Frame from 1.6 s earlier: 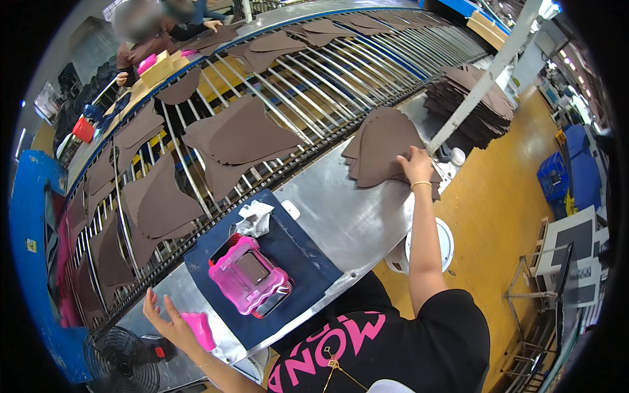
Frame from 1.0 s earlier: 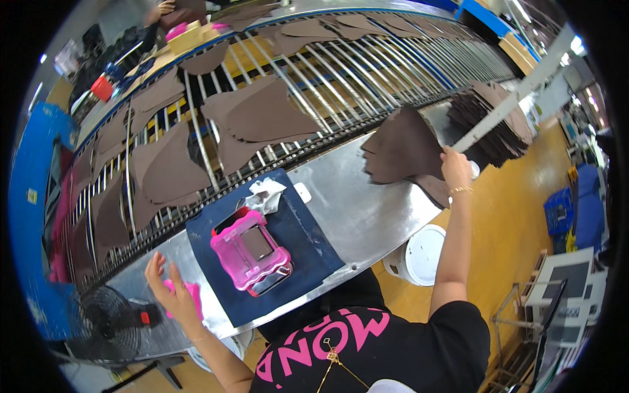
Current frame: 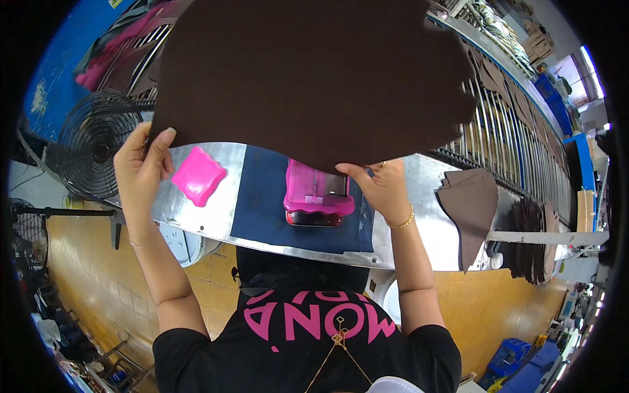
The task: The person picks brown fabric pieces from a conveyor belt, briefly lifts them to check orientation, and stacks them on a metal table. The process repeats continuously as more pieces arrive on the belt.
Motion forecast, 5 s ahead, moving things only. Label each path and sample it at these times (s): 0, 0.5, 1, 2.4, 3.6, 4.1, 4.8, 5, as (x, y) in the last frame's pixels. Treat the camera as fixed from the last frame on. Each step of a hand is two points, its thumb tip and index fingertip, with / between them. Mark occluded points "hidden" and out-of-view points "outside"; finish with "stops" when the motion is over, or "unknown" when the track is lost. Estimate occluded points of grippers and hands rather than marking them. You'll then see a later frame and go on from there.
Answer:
brown scalloped fabric piece: (310, 79) (406, 176) (487, 158) (440, 102) stops
brown scalloped fabric piece: (472, 206) (472, 206) hidden (472, 202) (475, 206) (448, 104) (294, 138) (336, 165)
left hand: (170, 132)/(171, 130) (297, 162)/(296, 157) (388, 163)/(396, 135) (298, 166)/(302, 150) (254, 158)/(260, 141) (288, 141)/(285, 113) (193, 149)/(194, 150) (246, 160)/(246, 160)
right hand: (339, 166)/(345, 158) (414, 204)/(416, 201) (474, 217)/(474, 213) (466, 235)/(478, 244) (475, 246)/(485, 242) (469, 181)/(475, 178) (364, 174)/(358, 163) (397, 197)/(389, 186)

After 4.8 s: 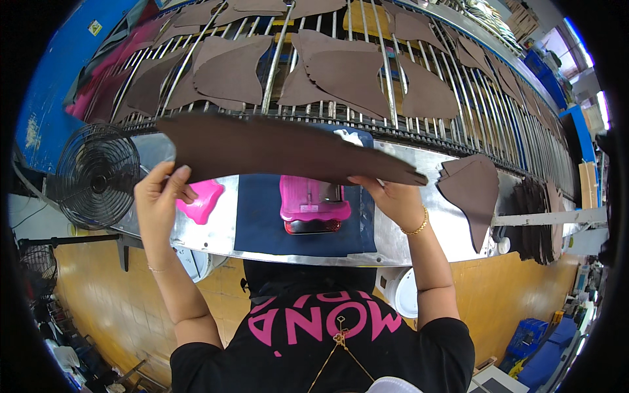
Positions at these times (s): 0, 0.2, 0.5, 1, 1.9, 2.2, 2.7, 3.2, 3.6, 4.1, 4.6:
brown scalloped fabric piece: (285, 149) (329, 171) (436, 186) (474, 116) (422, 100) stops
brown scalloped fabric piece: (472, 192) (472, 192) (472, 192) (472, 192) (472, 192) (480, 190) (488, 189) (351, 80) (268, 80) (365, 169) (463, 198)
left hand: (187, 170)/(189, 171) (241, 175)/(241, 175) (321, 180)/(319, 174) (331, 153)/(338, 124) (212, 150)/(205, 132) (240, 146)/(234, 126) (252, 168)/(247, 145) (229, 142)/(232, 132) (152, 161)/(155, 155) (260, 171)/(260, 166) (383, 164)/(383, 156)
right hand: (359, 177)/(351, 167) (395, 196)/(386, 186) (448, 212)/(450, 208) (496, 157)/(495, 149) (477, 175)/(485, 173) (472, 226)/(485, 236) (499, 218)/(500, 210) (421, 158)/(415, 140) (332, 161)/(337, 150) (402, 191)/(399, 188) (468, 225)/(474, 218)

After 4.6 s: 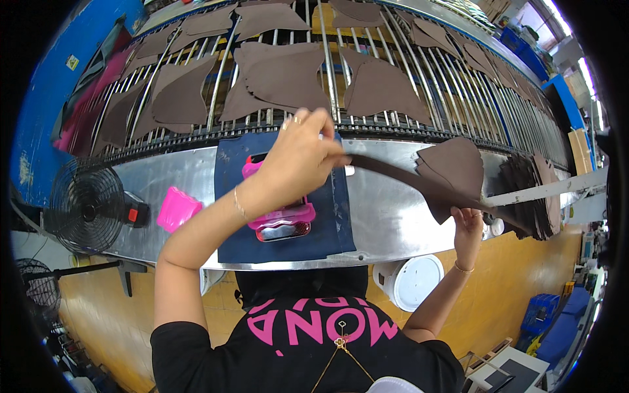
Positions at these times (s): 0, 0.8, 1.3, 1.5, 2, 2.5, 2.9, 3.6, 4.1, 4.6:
brown scalloped fabric piece: (423, 184) (402, 71) (376, 72) (371, 73) stops
brown scalloped fabric piece: (455, 167) (455, 167) (455, 167) (455, 167) (455, 166) (452, 167) (454, 167) (320, 88) (196, 98) (265, 125)
left hand: (341, 161)/(339, 153) (338, 37)/outside (160, 176)/(156, 161) (182, 165)/(179, 148) (211, 167)/(208, 148) (211, 174)/(210, 156) (220, 177)/(218, 158) (233, 161)/(228, 134) (116, 171)/(120, 163) (179, 180)/(181, 173)
right hand: (450, 211)/(456, 202) (408, 106)/(409, 99) (399, 93)/(394, 96) (446, 141)/(441, 142) (460, 200)/(474, 204) (462, 204)/(469, 208) (458, 199)/(471, 205) (400, 145)/(389, 128) (287, 171)/(299, 160) (336, 183)/(332, 176)

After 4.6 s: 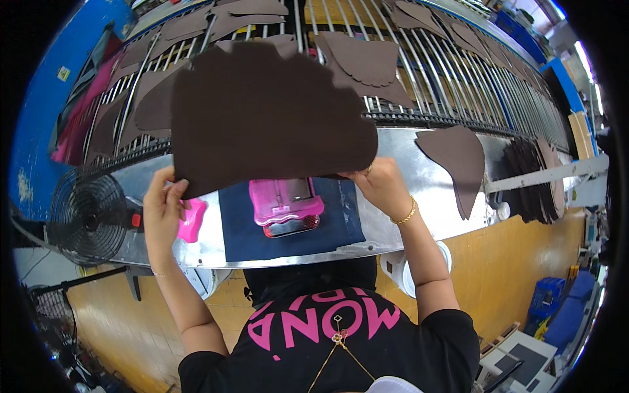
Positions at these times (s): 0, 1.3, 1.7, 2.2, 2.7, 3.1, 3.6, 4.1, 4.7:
brown scalloped fabric piece: (267, 118) (385, 93) (375, 61) (358, 68) stops
left hand: (180, 181)/(182, 173) (409, 49)/(422, 48) (226, 79)/(211, 38) (150, 171)/(129, 156) (189, 133)/(168, 111) (211, 131)/(174, 104) (195, 129)/(159, 104) (181, 137)/(146, 115) (169, 147)/(134, 131)
right hand: (344, 174)/(339, 167) (397, 100)/(400, 99) (368, 88)/(370, 87) (397, 81)/(382, 87) (539, 220)/(537, 212) (553, 222)/(538, 213) (560, 199)/(542, 214) (560, 194)/(546, 208) (553, 199)/(542, 212)

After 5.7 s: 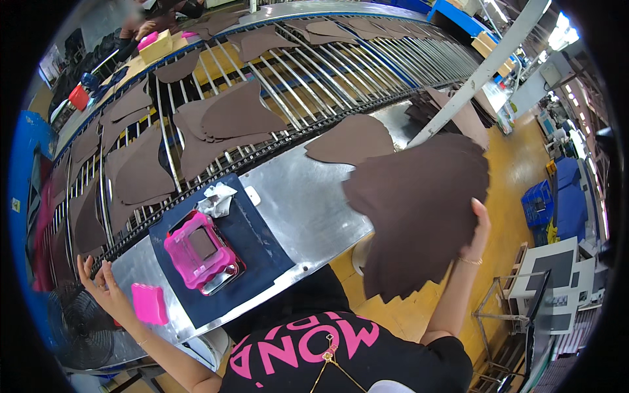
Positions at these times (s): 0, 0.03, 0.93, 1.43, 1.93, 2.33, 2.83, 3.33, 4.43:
bundle of brown fabric pieces: (418, 206) (407, 205) (362, 137) (361, 141) (340, 149) stops
brown scalloped fabric piece: hidden hidden (365, 129) (365, 129) (362, 132) (363, 124) (145, 164) (121, 196) (341, 141)
left hand: (101, 263)/(80, 255) (101, 266)/(80, 258) (107, 286)/(86, 282) (106, 300)/(88, 298) (109, 270)/(90, 263) (118, 276)/(94, 269) (128, 254)/(123, 240) (95, 291)/(94, 287) (220, 203)/(210, 188)
right hand: (478, 201)/(471, 192) (465, 194)/(459, 186) (290, 160)/(292, 139) (303, 152)/(305, 143) (390, 164)/(410, 162) (408, 136)/(407, 127) (234, 157)/(237, 133) (197, 231)/(191, 218) (374, 173)/(370, 160)

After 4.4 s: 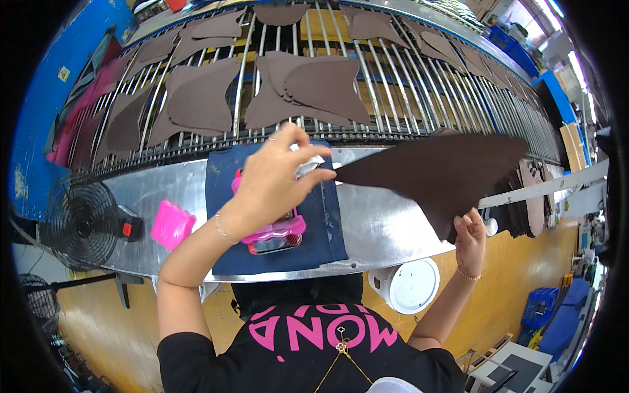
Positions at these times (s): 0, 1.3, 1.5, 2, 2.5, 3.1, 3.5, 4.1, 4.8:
brown scalloped fabric piece: (442, 172) (398, 85) (398, 85) (398, 85) (398, 85) (398, 85) (398, 85) (398, 85) hidden
brown scalloped fabric piece: hidden (451, 164) (454, 169) (460, 150) (220, 121) (196, 146) (347, 189) (447, 91) (396, 94)
left hand: (325, 176)/(322, 155) (180, 177)/(175, 162) (190, 175)/(184, 157) (195, 184)/(184, 164) (156, 179)/(164, 169) (153, 206)/(153, 204) (242, 199)/(239, 191) (278, 164)/(273, 132) (166, 172)/(155, 152)
right hand: (455, 216)/(458, 203) (458, 197)/(474, 206) (456, 205)/(474, 214) (481, 198)/(485, 181) (331, 176)/(336, 144) (309, 191)/(311, 183) (390, 203)/(388, 198) (484, 133)/(481, 125) (429, 109)/(431, 105)

